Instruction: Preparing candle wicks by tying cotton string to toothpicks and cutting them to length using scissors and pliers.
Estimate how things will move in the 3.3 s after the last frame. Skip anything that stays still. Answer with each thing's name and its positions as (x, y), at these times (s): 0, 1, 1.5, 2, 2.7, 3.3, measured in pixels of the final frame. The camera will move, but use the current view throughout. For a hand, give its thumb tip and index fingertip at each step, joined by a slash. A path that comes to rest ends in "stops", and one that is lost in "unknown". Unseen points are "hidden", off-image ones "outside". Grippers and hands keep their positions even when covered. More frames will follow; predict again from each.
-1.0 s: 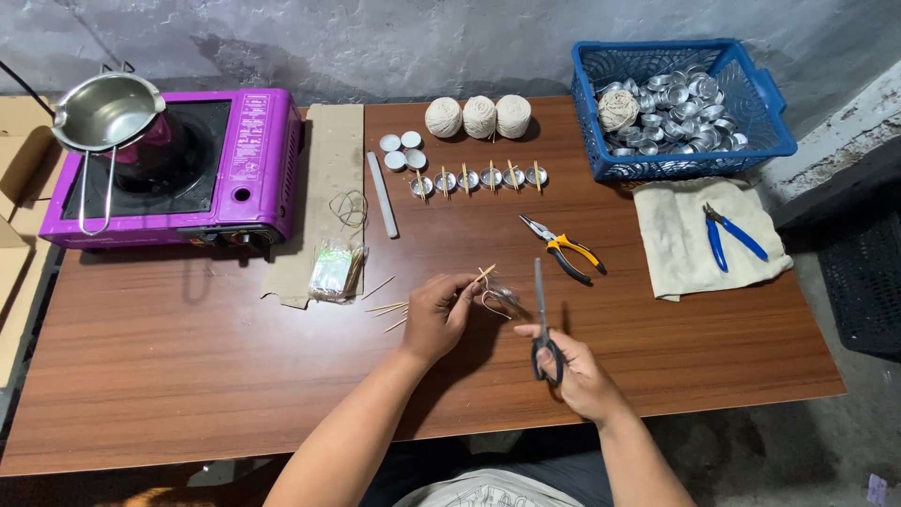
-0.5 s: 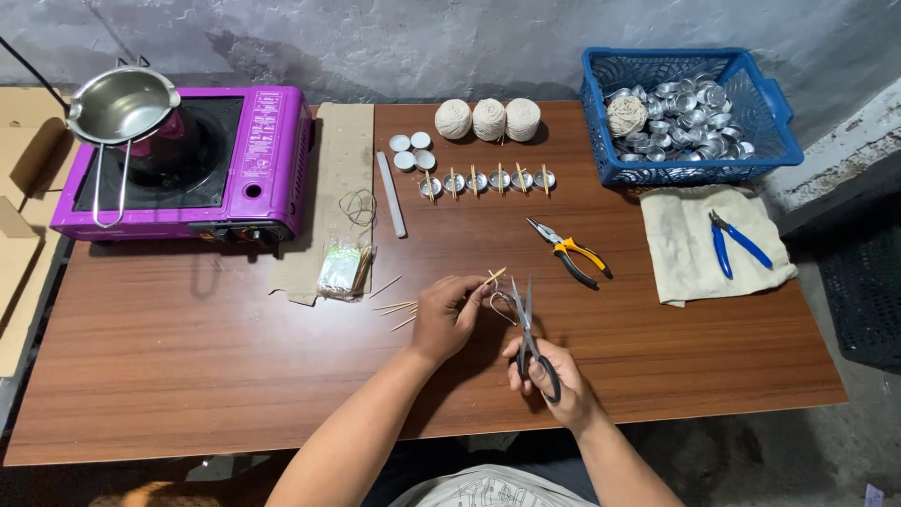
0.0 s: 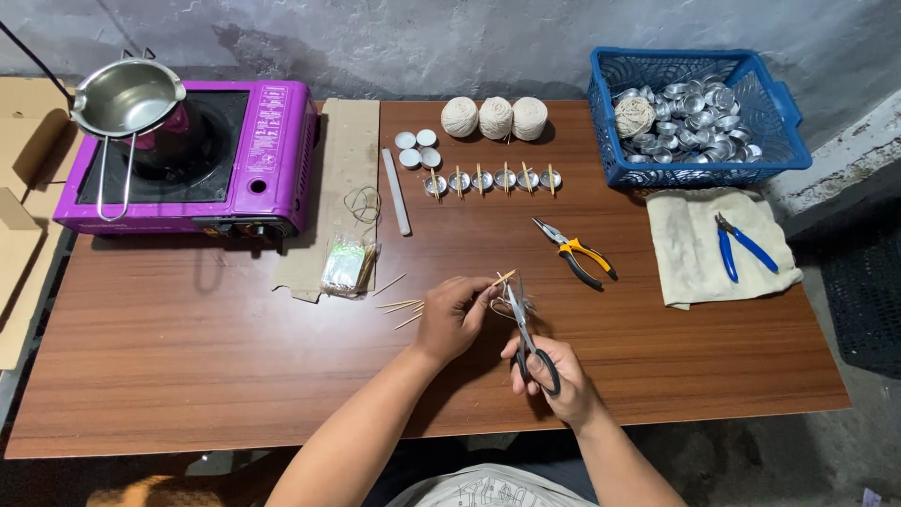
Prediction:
black-handled scissors: (527, 339) (517, 325) (563, 320) (570, 337) (577, 346) (577, 346)
yellow and black pliers: (573, 249) (573, 249) (573, 249) (573, 249) (568, 249) (543, 273)
toothpicks tied with cotton string: (501, 280) (500, 278) (488, 272) (485, 270) (477, 263) (483, 266)
coil of thin wire: (511, 306) (513, 305) (517, 285) stops
left hand: (495, 292)/(500, 285) (493, 289)/(498, 284) (487, 279)/(493, 277) stops
right hand: (527, 356)/(505, 359) (510, 341)/(497, 347) (560, 351)/(567, 326) (583, 367)/(590, 356) (568, 264)/(568, 243) (552, 279)/(540, 255)

